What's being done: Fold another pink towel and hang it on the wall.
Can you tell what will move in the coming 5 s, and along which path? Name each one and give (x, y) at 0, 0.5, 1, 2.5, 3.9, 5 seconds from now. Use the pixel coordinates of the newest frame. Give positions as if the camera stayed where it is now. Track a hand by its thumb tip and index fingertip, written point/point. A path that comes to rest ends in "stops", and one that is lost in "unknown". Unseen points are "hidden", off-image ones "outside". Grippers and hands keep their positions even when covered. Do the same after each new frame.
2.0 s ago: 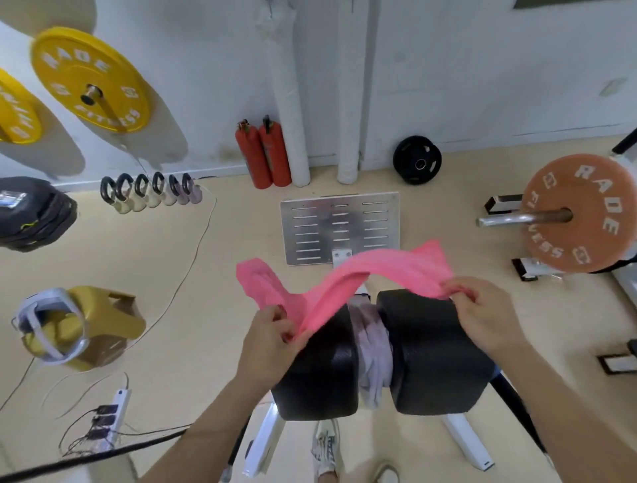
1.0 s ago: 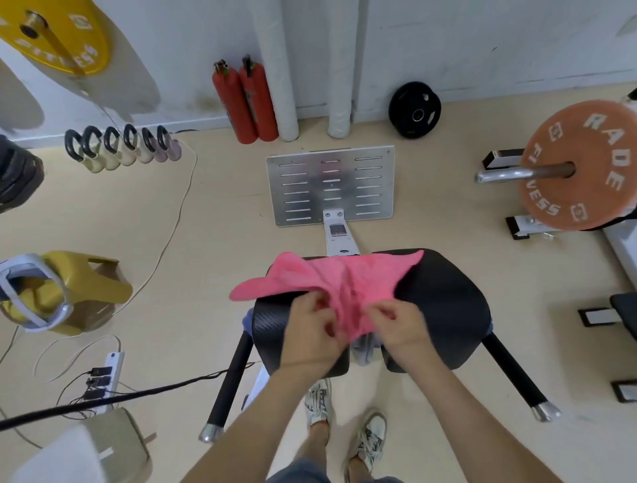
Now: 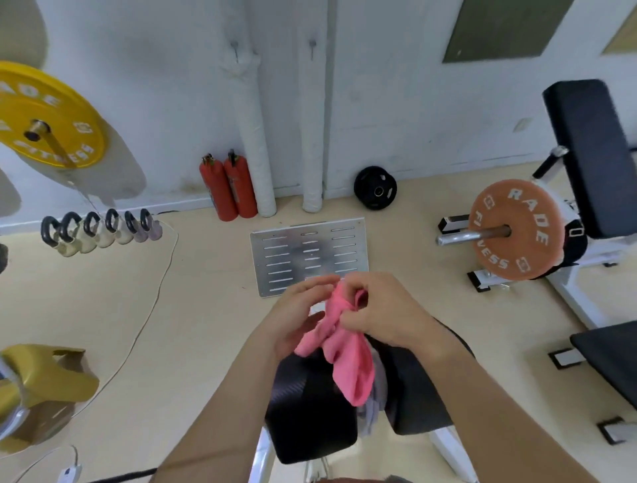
pink towel: (345, 349) (329, 294) (294, 247) (320, 238) (341, 240) (350, 353)
left hand: (333, 293)/(345, 283) (309, 234)/(312, 217) (307, 166)/(319, 163) (282, 110)/(292, 96) (261, 220)/(260, 223) (285, 389)/(292, 379)
right hand: (347, 319)/(356, 312) (373, 244)/(377, 233) (303, 153)/(309, 112) (353, 197)/(336, 191) (422, 204)/(416, 197) (422, 372)/(421, 366)

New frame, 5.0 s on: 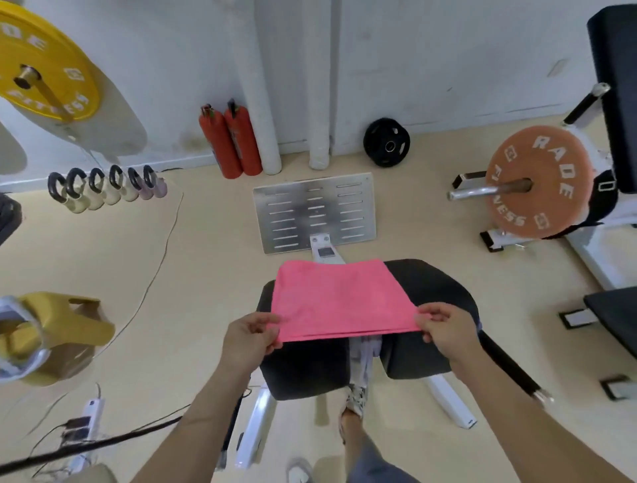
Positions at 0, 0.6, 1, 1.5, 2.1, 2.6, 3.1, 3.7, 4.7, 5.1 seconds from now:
pink towel: (341, 299) (340, 322) (339, 318) (338, 321) (315, 255) (353, 288) (225, 359) (246, 251) (308, 249) (305, 275)
left hand: (273, 332)/(280, 323) (275, 366)/(272, 359) (281, 364)/(283, 353) (276, 349)/(274, 352) (242, 218)/(245, 203) (324, 337)/(345, 345) (251, 157)/(256, 127) (204, 115)/(156, 75) (235, 157)/(262, 116) (242, 136)/(290, 112)
right hand: (417, 319)/(417, 314) (398, 361)/(405, 344) (404, 346)/(396, 338) (410, 345)/(413, 347) (432, 200)/(447, 174) (351, 147)/(356, 115) (264, 137)/(238, 84) (317, 211)/(327, 207) (415, 164)/(404, 183) (441, 162)/(401, 200)

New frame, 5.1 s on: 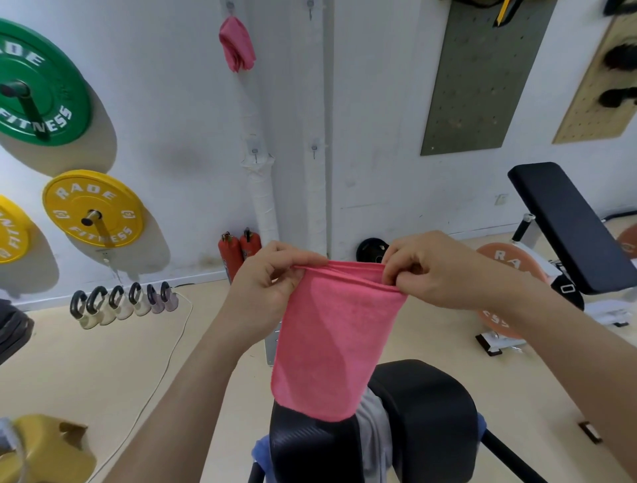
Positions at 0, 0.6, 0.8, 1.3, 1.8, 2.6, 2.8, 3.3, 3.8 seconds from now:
pink towel: (333, 339) (351, 329) (352, 352) (321, 324) (310, 288) (311, 427) stops
left hand: (300, 267)/(327, 259) (290, 271)/(302, 259) (293, 291)/(299, 268) (272, 285)/(285, 277) (273, 310)/(285, 298) (277, 461)/(296, 461) (275, 395)/(284, 396) (287, 386)/(282, 394) (277, 384)/(275, 387)
right hand: (397, 277)/(380, 295) (381, 273)/(393, 273) (382, 279)/(394, 273) (350, 280)/(353, 273) (337, 299)/(331, 291) (364, 477)/(347, 461) (337, 415)/(327, 407) (315, 386)/(322, 369) (317, 381)/(326, 372)

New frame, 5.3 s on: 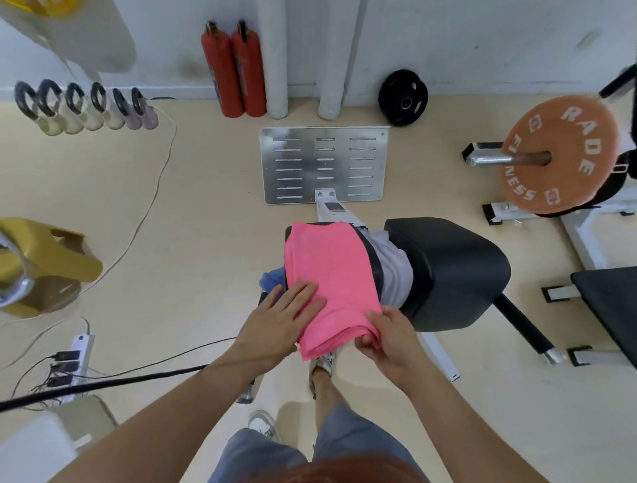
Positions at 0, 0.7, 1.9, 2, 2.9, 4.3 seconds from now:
pink towel: (331, 284) (326, 274) (324, 277) (321, 274) outside outside
left hand: (293, 350)/(311, 305) (308, 301)/(314, 306) (322, 246)/(305, 241) (322, 248)/(300, 249) outside/(5, 245) outside
right hand: (366, 312)/(364, 312) (377, 314)/(361, 302) (334, 246)/(344, 250) (340, 259)/(347, 253) (9, 226)/(24, 193) outside

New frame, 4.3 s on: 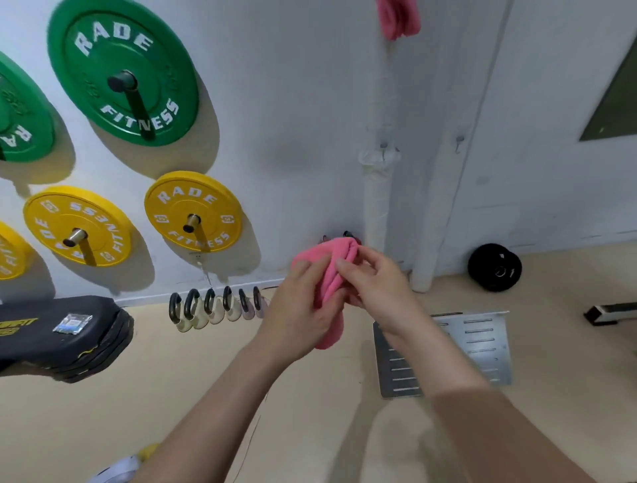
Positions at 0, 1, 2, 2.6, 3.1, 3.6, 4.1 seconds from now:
pink towel: (330, 284) (350, 191) (380, 186) (385, 185) (386, 191) (383, 175) (383, 178)
left hand: (343, 287)/(346, 268) (344, 150)/(340, 147) (381, 146)/(382, 147) (375, 156)/(376, 158) (380, 159)/(386, 153) (386, 160)/(392, 161) (411, 220)/(421, 224)
right hand: (335, 261)/(329, 251) (354, 135)/(355, 133) (392, 141)/(392, 139) (392, 155)/(393, 152) (385, 153)/(384, 156) (401, 165)/(395, 165) (443, 235)/(435, 237)

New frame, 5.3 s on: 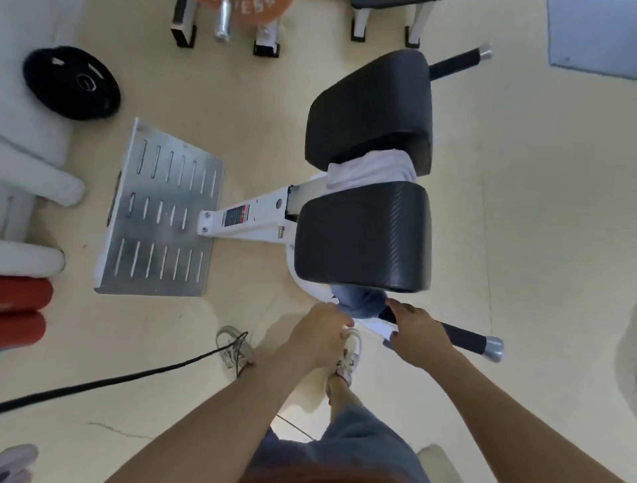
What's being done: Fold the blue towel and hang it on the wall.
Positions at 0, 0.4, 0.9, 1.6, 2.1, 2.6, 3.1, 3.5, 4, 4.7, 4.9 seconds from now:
blue towel: (358, 301) (370, 302) (389, 379) (557, 374) outside outside outside outside (405, 152) (380, 155) (387, 151)
left hand: (340, 330)/(349, 322) (379, 324)/(380, 327) (412, 343)/(405, 332) (535, 359)/(526, 342) outside unknown
right hand: (393, 332)/(387, 297) (391, 314)/(386, 302) (433, 340)/(437, 338) outside/(565, 342) outside unknown

